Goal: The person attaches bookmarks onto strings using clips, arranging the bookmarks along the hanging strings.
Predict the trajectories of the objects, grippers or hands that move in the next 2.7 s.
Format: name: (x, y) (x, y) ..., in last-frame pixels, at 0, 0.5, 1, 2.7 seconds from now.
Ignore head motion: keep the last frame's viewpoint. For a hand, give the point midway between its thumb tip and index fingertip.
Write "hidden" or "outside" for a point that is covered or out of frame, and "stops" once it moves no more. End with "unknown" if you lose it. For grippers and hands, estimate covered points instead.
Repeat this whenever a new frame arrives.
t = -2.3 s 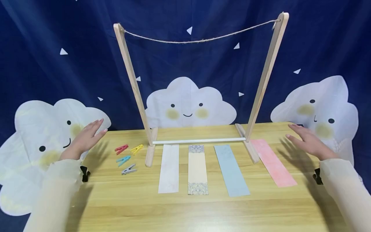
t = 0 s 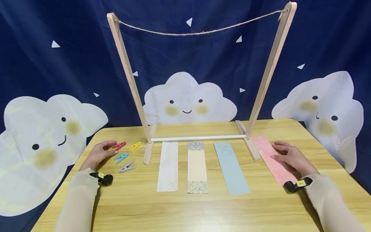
pink bookmark: (275, 161) (273, 160) (274, 157) (239, 81)
red clothespin: (119, 146) (119, 145) (116, 141) (162, 62)
left hand: (116, 147) (115, 146) (111, 137) (162, 46)
right hand: (272, 150) (273, 150) (275, 147) (248, 71)

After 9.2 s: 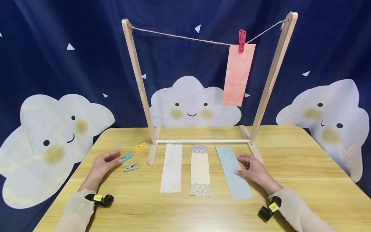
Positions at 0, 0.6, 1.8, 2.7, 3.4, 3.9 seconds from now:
light blue bookmark: (234, 172) (231, 175) hidden (215, 142) (210, 112) (212, 96)
turquoise clothespin: (126, 157) (126, 157) (120, 153) (137, 129) (163, 91) (180, 61)
left hand: (118, 156) (119, 157) (113, 148) (132, 123) (160, 82) (179, 48)

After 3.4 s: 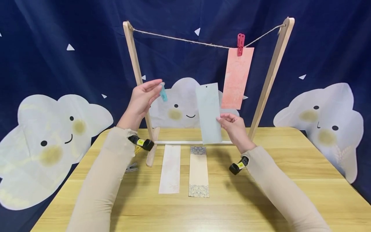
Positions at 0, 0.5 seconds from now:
light blue bookmark: (209, 113) (212, 97)
turquoise clothespin: (163, 92) (180, 63)
left hand: (160, 83) (179, 51)
right hand: (217, 117) (219, 104)

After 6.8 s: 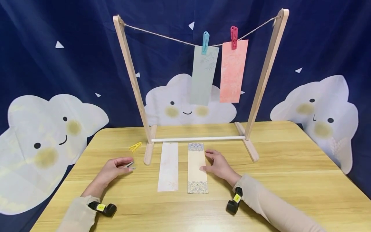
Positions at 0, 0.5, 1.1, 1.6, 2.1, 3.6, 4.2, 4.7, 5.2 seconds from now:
cream bookmark with patterned ends: (198, 168) (200, 168) (201, 167) (204, 165) (204, 164) (188, 125) (183, 103) (181, 89) (181, 78)
gray clothespin: (129, 166) (129, 166) (128, 166) (128, 166) (129, 163) (145, 120) (154, 83) (161, 49) (164, 25)
left hand: (130, 164) (132, 165) (132, 165) (132, 165) (129, 161) (144, 114) (153, 76) (160, 38) (162, 13)
right hand: (202, 161) (203, 160) (203, 161) (204, 161) (206, 158) (195, 126) (191, 105) (188, 92) (188, 82)

